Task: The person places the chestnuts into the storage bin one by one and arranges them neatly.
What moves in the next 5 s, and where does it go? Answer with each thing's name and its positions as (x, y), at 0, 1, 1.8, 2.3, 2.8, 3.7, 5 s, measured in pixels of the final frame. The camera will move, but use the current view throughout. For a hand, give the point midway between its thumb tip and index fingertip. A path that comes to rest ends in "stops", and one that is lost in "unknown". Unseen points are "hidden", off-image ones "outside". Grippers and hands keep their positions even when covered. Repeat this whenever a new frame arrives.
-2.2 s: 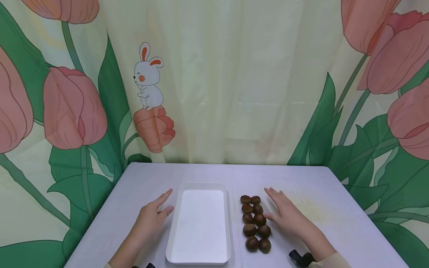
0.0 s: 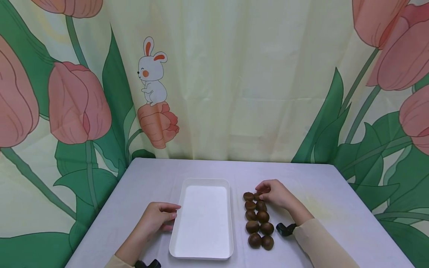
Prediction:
brown chestnut: (258, 196) (248, 186) (225, 182) (209, 182) (202, 184) (197, 194) (196, 193)
right hand: (261, 195) (251, 187) (228, 183) (213, 183) (205, 185) (199, 193) (206, 185)

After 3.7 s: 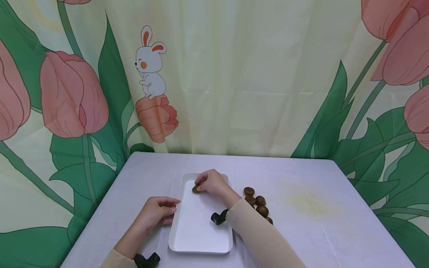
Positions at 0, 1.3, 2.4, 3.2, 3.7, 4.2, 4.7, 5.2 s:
right hand: (198, 188) (205, 180) (234, 175) (252, 184) (253, 190) stops

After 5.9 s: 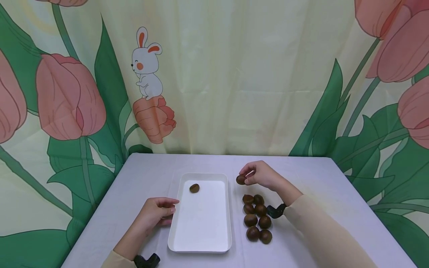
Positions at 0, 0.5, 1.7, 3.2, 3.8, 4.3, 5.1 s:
brown chestnut: (241, 179) (222, 181) (210, 187) stops
right hand: (244, 180) (225, 182) (214, 188) (217, 185) (224, 180) (239, 182) (260, 194)

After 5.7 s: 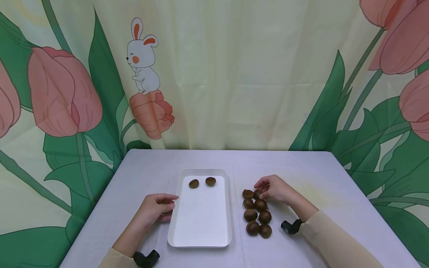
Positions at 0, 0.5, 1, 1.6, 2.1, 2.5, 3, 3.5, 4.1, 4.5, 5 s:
brown chestnut: (258, 194) (258, 192) (257, 189) (249, 181) (222, 183) (206, 187) (197, 192) (196, 195) stops
right hand: (260, 195) (259, 193) (258, 190) (250, 181) (224, 184) (207, 188) (199, 193) (197, 197) (196, 196) (194, 194) (196, 191)

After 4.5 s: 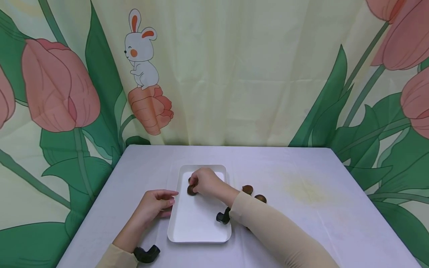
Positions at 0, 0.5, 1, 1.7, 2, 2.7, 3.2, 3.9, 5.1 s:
brown chestnut: (247, 189) (247, 189) (247, 189) (247, 189) (247, 189) (247, 189) (247, 189) (245, 190) (227, 180)
right hand: (194, 190) (196, 187) (204, 178) (223, 174) (236, 174) (250, 182) (250, 188) (248, 191) (229, 179)

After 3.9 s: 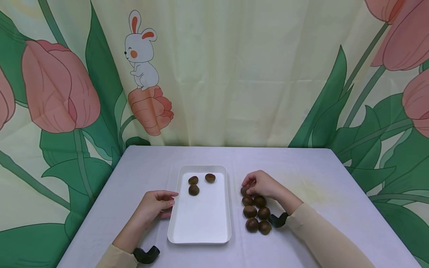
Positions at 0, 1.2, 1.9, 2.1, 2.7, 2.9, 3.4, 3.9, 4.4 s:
brown chestnut: (245, 191) (227, 181) (210, 179) (208, 181) (208, 185) stops
right hand: (248, 192) (229, 180) (213, 180) (210, 180) (210, 185) (210, 187) (211, 189) (211, 187) (212, 183)

